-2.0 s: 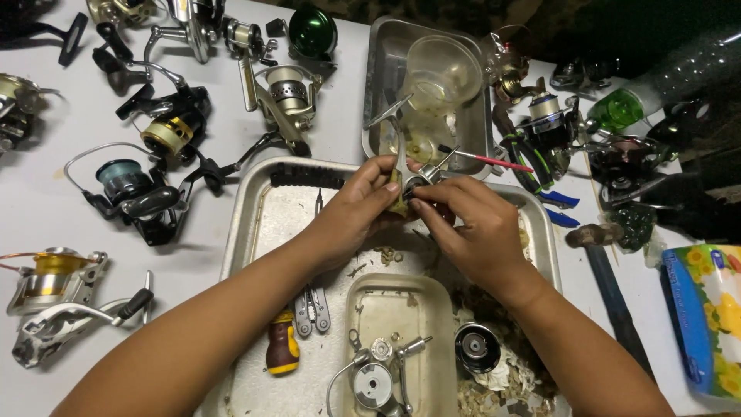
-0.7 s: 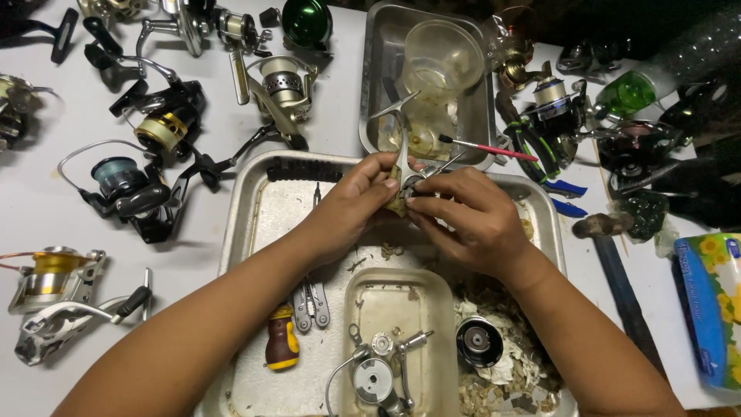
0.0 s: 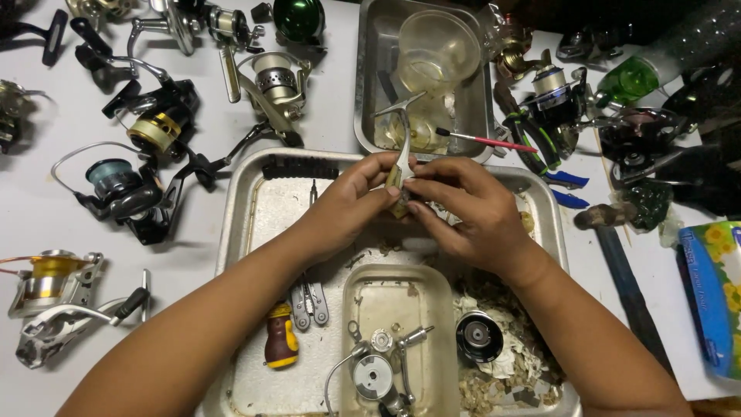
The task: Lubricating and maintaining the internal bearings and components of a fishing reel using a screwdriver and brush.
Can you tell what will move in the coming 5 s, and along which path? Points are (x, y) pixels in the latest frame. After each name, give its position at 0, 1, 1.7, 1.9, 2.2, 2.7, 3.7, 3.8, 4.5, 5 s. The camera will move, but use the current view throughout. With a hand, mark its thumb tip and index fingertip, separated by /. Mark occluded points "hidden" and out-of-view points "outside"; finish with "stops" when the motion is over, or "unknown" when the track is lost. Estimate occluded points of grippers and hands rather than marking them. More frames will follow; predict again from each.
silver fishing reel body: (401, 185) (404, 190) (404, 193) (404, 193) (410, 194) (415, 198) (409, 193) (409, 194) (407, 195) (402, 197)
left hand: (396, 192)/(413, 161) (390, 193)/(413, 164) (406, 209)/(418, 164) (400, 208)/(417, 164) (403, 209)/(423, 165) (411, 214)/(435, 165) (397, 197)/(423, 159) (395, 201)/(426, 161) (385, 207)/(417, 167) (394, 211)/(421, 161)
right hand: (412, 196)/(408, 184) (413, 199)/(408, 195) (419, 199)/(416, 194) (415, 203)/(417, 194) (415, 201)/(433, 180) (415, 203)/(438, 170) (431, 195)/(433, 161) (428, 197)/(428, 165) stops

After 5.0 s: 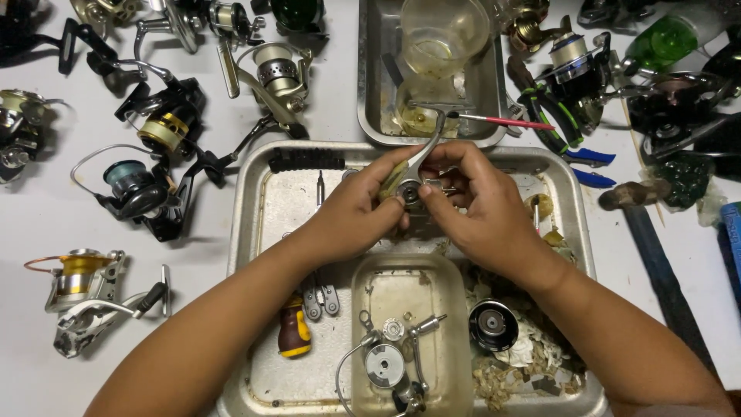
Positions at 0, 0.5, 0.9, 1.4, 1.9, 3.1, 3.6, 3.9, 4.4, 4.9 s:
silver fishing reel body: (408, 185) (405, 184) (407, 176) (391, 166) (371, 159) (387, 176) (383, 173) (382, 173) (382, 170) (377, 167)
long red-handled screwdriver: hidden hidden hidden (470, 234) (497, 252) (510, 174) (513, 178) (514, 176) (509, 172) (506, 175)
left hand: (400, 200)/(426, 147) (397, 202)/(423, 149) (416, 193)/(428, 146) (404, 177)/(404, 163) (384, 156)/(382, 156) (397, 177)/(395, 177) (391, 172)/(389, 171) (391, 171)/(389, 170) (393, 169)/(393, 168) (388, 165)/(388, 166)
right hand: (428, 186)/(431, 154) (424, 189)/(430, 155) (423, 183)/(426, 153) (470, 147)/(465, 125) (500, 259)/(512, 251) (536, 181)/(534, 176) (550, 199)/(552, 173) (545, 191)/(549, 166) (544, 172)/(541, 168) (528, 193)/(543, 158)

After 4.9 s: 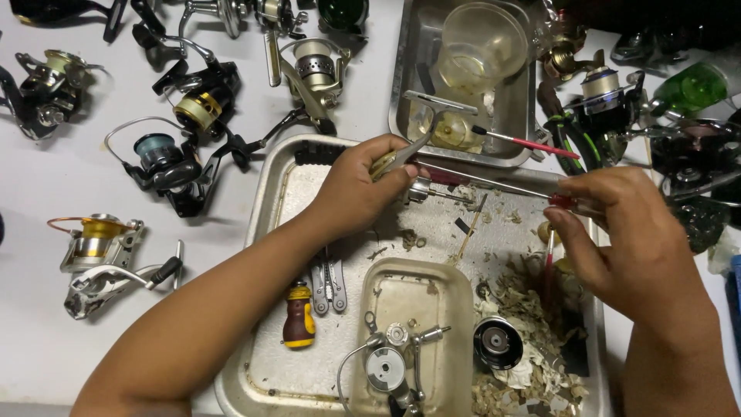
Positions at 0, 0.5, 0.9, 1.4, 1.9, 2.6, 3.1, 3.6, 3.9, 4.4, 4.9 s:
silver fishing reel body: (404, 171) (398, 171) (410, 185) (402, 180) (411, 184) (409, 192) (409, 185) (407, 187) (410, 192) (416, 202) (418, 199)
long red-handled screwdriver: (535, 195) (522, 212) (513, 225) (498, 221) (508, 218) (512, 227) (497, 225) (495, 230) (500, 232) (512, 242) (510, 240)
left hand: (415, 171)/(414, 171) (410, 170)/(410, 171) (422, 189)/(417, 189) (413, 183)/(412, 184) (429, 180)/(422, 183) (420, 191)/(414, 190) (425, 187)/(417, 190) (427, 188)/(415, 192) (430, 192)/(418, 197) (434, 204)/(427, 202) (439, 203)/(439, 189)
right hand: (550, 216)/(570, 183) (537, 225)/(545, 205) (541, 228)/(519, 226) (529, 226)/(508, 230) (514, 228)/(520, 216) (513, 251)/(515, 199) (517, 244)/(508, 233) (513, 249)/(504, 235) (511, 250)/(511, 238) (528, 267)/(518, 236) (537, 251)/(508, 242)

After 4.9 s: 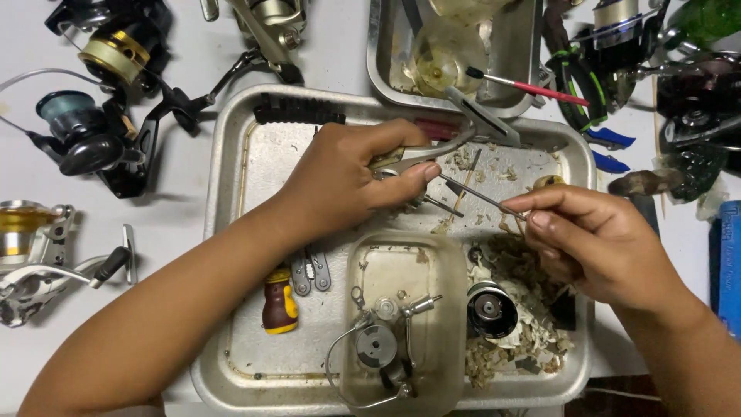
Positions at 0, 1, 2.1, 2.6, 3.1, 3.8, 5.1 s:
long red-handled screwdriver: (511, 213) (509, 215) (539, 203) (532, 201) (508, 205) (522, 203) (496, 212)
left hand: (431, 176)/(430, 156) (433, 182)/(426, 173) (422, 161)/(410, 166) (400, 124)/(404, 160) (402, 120)/(381, 161) (399, 122)/(377, 162) (410, 143)/(378, 180)
right hand: (537, 220)/(505, 209) (527, 233)/(520, 218) (555, 210)/(567, 199) (554, 215)/(564, 191) (543, 213)/(518, 200) (530, 229)/(522, 183) (520, 238)/(505, 213)

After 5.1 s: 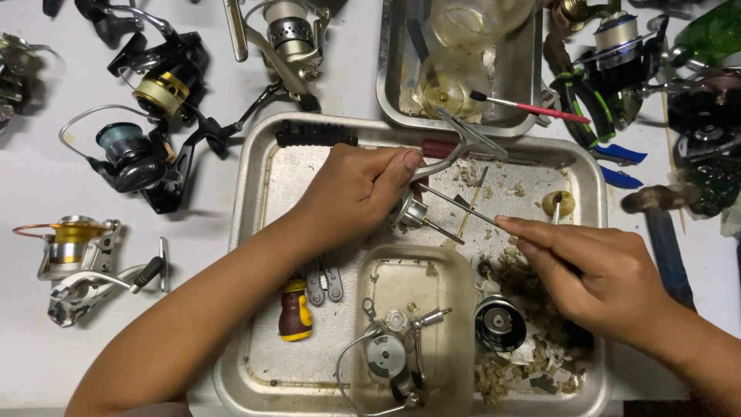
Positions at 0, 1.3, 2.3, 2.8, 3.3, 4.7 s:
silver fishing reel body: (406, 195) (405, 141) (400, 127) (397, 124) (399, 124) (440, 179)
round gold reel side cap: (396, 320) (396, 320) (396, 320) (392, 319) hidden (458, 188)
left hand: (414, 161)/(386, 195) (391, 126)/(414, 109) (400, 145)/(411, 97) (397, 140)/(403, 109) (403, 141)/(409, 94) (433, 194)/(457, 156)
right hand: (524, 250)/(508, 226) (562, 304)/(562, 274) (468, 227)/(459, 212) (407, 322)/(400, 313) (399, 322)/(419, 328) (455, 199)/(469, 170)

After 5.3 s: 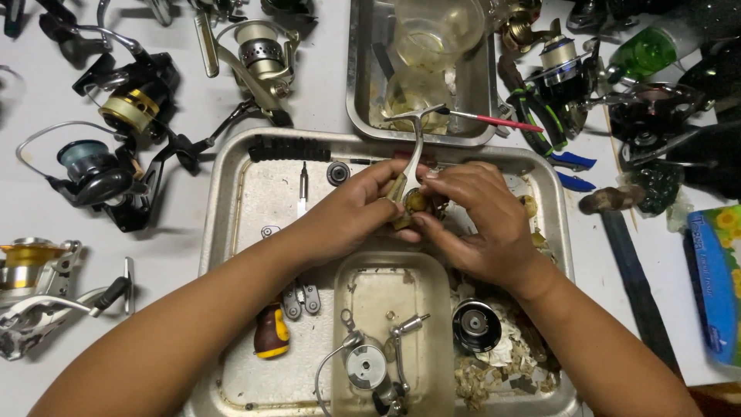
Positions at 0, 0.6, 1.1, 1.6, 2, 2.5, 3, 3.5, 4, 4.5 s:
silver fishing reel body: (408, 195) (411, 195) (408, 196) (407, 199) (408, 201) (410, 204) (415, 204) (413, 205) (400, 192) (362, 144)
round gold reel side cap: (417, 202) (419, 202) (417, 206) (417, 212) (417, 215) (417, 218) (418, 212) (421, 216) (404, 201) (365, 143)
left hand: (401, 207)/(430, 172) (403, 208)/(431, 174) (406, 211)/(430, 173) (407, 215)/(434, 177) (408, 210)/(434, 178) (405, 212)/(433, 180) (412, 213)/(436, 177) (408, 217)/(426, 175) (414, 210)/(425, 170) (372, 148)/(368, 135)
right hand: (418, 214)/(426, 178) (427, 212)/(437, 178) (414, 217)/(420, 192) (417, 221)/(423, 194) (418, 223)/(423, 200) (416, 227)/(421, 210) (433, 231)/(457, 189) (427, 228)/(431, 210) (419, 215)/(423, 192) (417, 249)/(421, 240)

